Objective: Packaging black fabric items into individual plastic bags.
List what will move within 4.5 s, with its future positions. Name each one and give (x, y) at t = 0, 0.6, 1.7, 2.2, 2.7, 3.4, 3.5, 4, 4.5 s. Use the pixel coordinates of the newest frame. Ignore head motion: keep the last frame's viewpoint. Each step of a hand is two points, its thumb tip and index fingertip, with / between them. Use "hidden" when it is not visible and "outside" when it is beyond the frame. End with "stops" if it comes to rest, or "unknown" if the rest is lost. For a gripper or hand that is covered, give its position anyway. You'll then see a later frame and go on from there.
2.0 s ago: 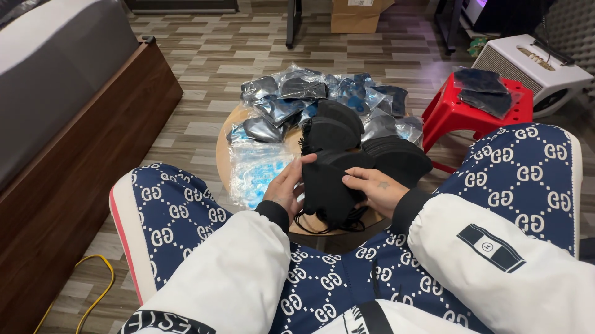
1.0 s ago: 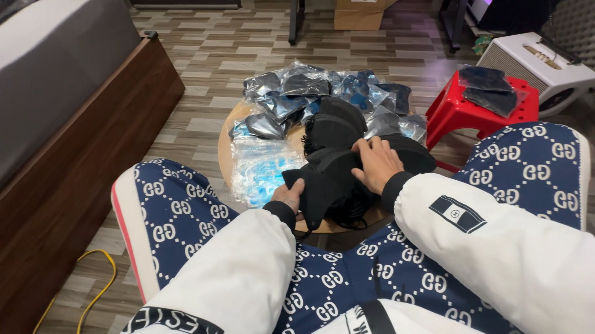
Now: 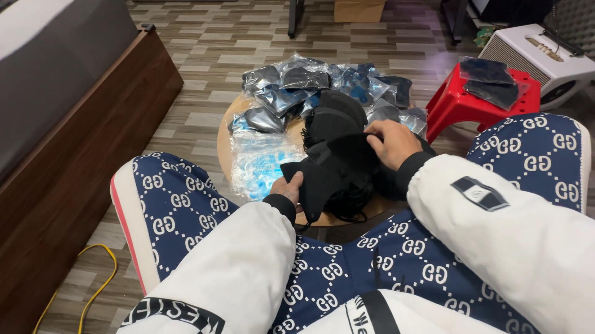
stack of black fabric masks: (315, 186) (325, 191) (330, 188) (333, 183) (318, 186) (320, 191) (321, 190) (308, 184) (327, 190)
black fabric mask: (350, 161) (335, 188) (333, 186) hidden hidden hidden hidden hidden hidden
black fabric mask: hidden hidden hidden (406, 152) (406, 152) (395, 151) (379, 156) (367, 163) (337, 187)
left hand: (304, 170)/(295, 177) (308, 165)/(302, 170) (319, 155)/(312, 169) (300, 147)/(315, 144) (305, 171)/(299, 181) (307, 171)/(300, 181) (306, 171)/(299, 181) (292, 168)/(287, 178) (316, 170)/(318, 181)
right hand: (369, 140)/(368, 134) (355, 171)/(349, 169) (347, 168)/(344, 168) (346, 166)/(340, 171) (352, 168)/(353, 163) (361, 164)/(367, 143) (361, 159)/(369, 143) (388, 145)/(387, 141) (355, 179)/(360, 174)

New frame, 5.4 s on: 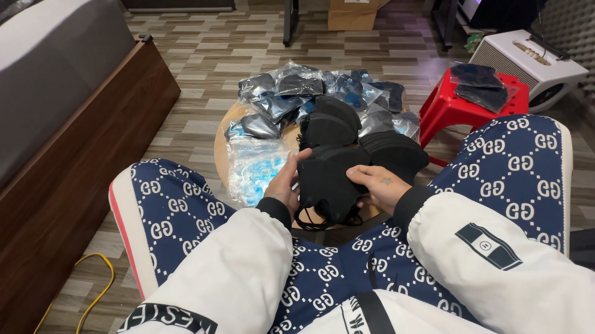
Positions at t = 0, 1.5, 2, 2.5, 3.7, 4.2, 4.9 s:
stack of black fabric masks: (326, 186) (316, 193) (316, 194) (300, 184) (325, 188) (328, 185) (310, 189)
black fabric mask: (395, 155) (395, 155) (360, 161) (348, 161) (326, 187) hidden hidden
left hand: (293, 152)/(307, 148) (303, 179)/(296, 187) (303, 178)/(294, 186) (288, 173)/(282, 181) (313, 140)/(313, 155) (294, 151)/(310, 150) (294, 175)/(288, 183)
right hand: (349, 172)/(341, 176) (352, 166)/(356, 145) (360, 150)/(361, 142) (369, 145)/(366, 144) (341, 169)/(336, 174) (338, 164)/(334, 172) (347, 169)/(349, 154)

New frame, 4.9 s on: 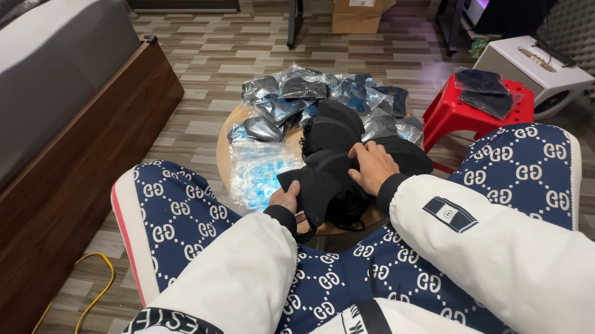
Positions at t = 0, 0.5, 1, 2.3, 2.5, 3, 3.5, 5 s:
stack of black fabric masks: (314, 193) (317, 193) (309, 189) (326, 194) (329, 194) (332, 192) (328, 195) (306, 188)
black fabric mask: (401, 158) (391, 159) (350, 172) (333, 191) (331, 193) hidden hidden hidden
black fabric mask: hidden hidden hidden hidden hidden (400, 160) (400, 160) (356, 169)
left hand: (298, 179)/(291, 186) (302, 178)/(293, 186) (292, 176)/(286, 183) (317, 172)/(308, 184) (319, 168)/(311, 175) (299, 157)/(314, 154) (319, 184)/(314, 187) (294, 179)/(285, 185)
right hand: (352, 174)/(354, 159) (355, 171)/(359, 150) (369, 152)/(369, 148) (350, 179)/(352, 175) (346, 176)/(345, 178) (346, 173)/(340, 180) (344, 177)/(341, 180) (377, 150)/(376, 144)

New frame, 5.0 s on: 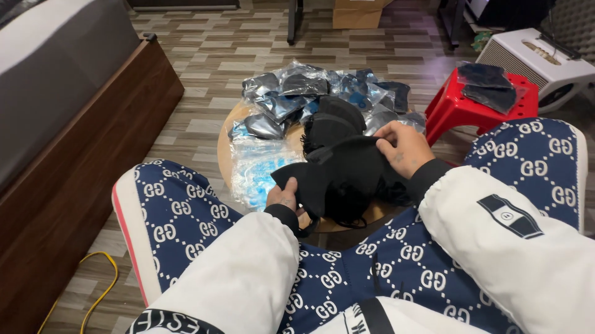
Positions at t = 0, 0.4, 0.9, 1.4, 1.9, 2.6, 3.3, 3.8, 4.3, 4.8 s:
stack of black fabric masks: (307, 186) (320, 190) (330, 191) (331, 187) (333, 186) (316, 191) (316, 190) (317, 191) (304, 185) (321, 192)
black fabric mask: (357, 165) (330, 187) (334, 188) (332, 187) hidden hidden hidden hidden hidden hidden
black fabric mask: hidden hidden hidden hidden (401, 155) (401, 155) (401, 155) (367, 163) (368, 165) (329, 191)
left hand: (295, 176)/(286, 182) (308, 175)/(302, 178) (301, 160)/(316, 175) (310, 155)/(316, 155) (301, 154)/(315, 150) (301, 178)/(292, 185) (304, 178)/(295, 185) (303, 177)/(293, 186) (291, 174)/(283, 178) (315, 179)/(306, 180)
right hand: (378, 146)/(377, 140) (353, 173)/(349, 166) (351, 178)/(354, 175) (347, 166)/(343, 172) (346, 166)/(341, 177) (351, 175)/(353, 165) (353, 174)/(355, 147) (359, 160)/(362, 148) (390, 149)/(388, 145) (352, 180)/(348, 174)

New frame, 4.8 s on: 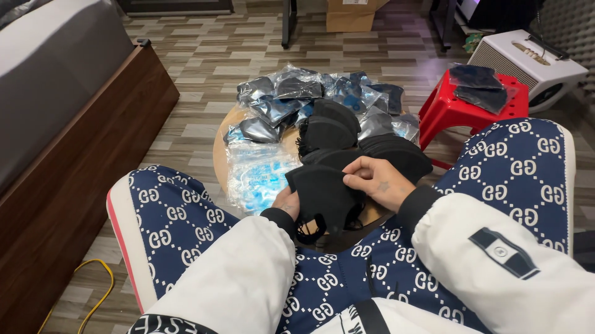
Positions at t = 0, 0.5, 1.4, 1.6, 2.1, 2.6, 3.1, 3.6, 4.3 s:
stack of black fabric masks: (319, 193) (326, 193) (325, 188) (327, 190) (312, 188) (314, 187) (314, 189) (302, 180) (325, 192)
black fabric mask: hidden hidden hidden (397, 156) (397, 156) (397, 156) (354, 164) (349, 174) (329, 188)
left hand: (313, 181)/(304, 182) (320, 159)/(314, 178) (295, 154)/(312, 160) (313, 175)/(309, 179) (300, 179)/(290, 181) (299, 180)/(289, 181) (301, 180)/(289, 182) (289, 176)/(282, 178) (314, 154)/(311, 171)
right hand: (349, 181)/(346, 175) (347, 181)/(350, 176) (343, 171)/(339, 182) (341, 170)/(339, 179) (351, 173)/(352, 160) (351, 172)/(356, 146) (358, 153)/(363, 143) (364, 156)/(363, 153) (349, 179)/(353, 176)

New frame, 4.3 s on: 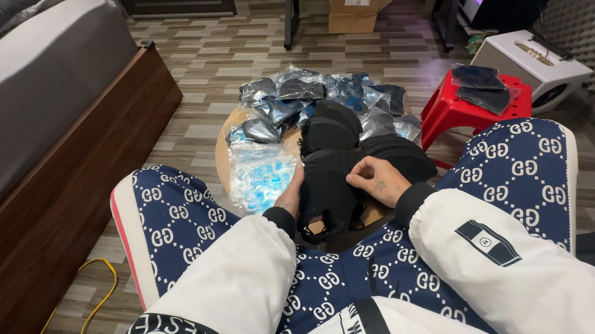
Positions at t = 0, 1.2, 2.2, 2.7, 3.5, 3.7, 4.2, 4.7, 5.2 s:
stack of black fabric masks: (325, 192) (328, 187) (315, 189) (311, 188) (320, 192) (322, 192) (327, 191) (327, 186) (336, 192)
black fabric mask: hidden (400, 161) (394, 158) (346, 167) (328, 187) (328, 187) (329, 189) (327, 186) hidden
left hand: (314, 154)/(312, 171) (294, 157)/(311, 154) (302, 179)/(295, 183) (298, 177)/(291, 182) (307, 176)/(304, 176) (311, 173)/(308, 175) (316, 162)/(311, 174) (291, 156)/(307, 150) (316, 181)/(310, 174)
right hand: (350, 179)/(354, 177) (341, 170)/(337, 182) (351, 175)/(354, 147) (362, 151)/(362, 142) (346, 174)/(347, 169) (345, 178)/(349, 174) (347, 174)/(349, 167) (344, 168)/(340, 180) (344, 164)/(346, 166)

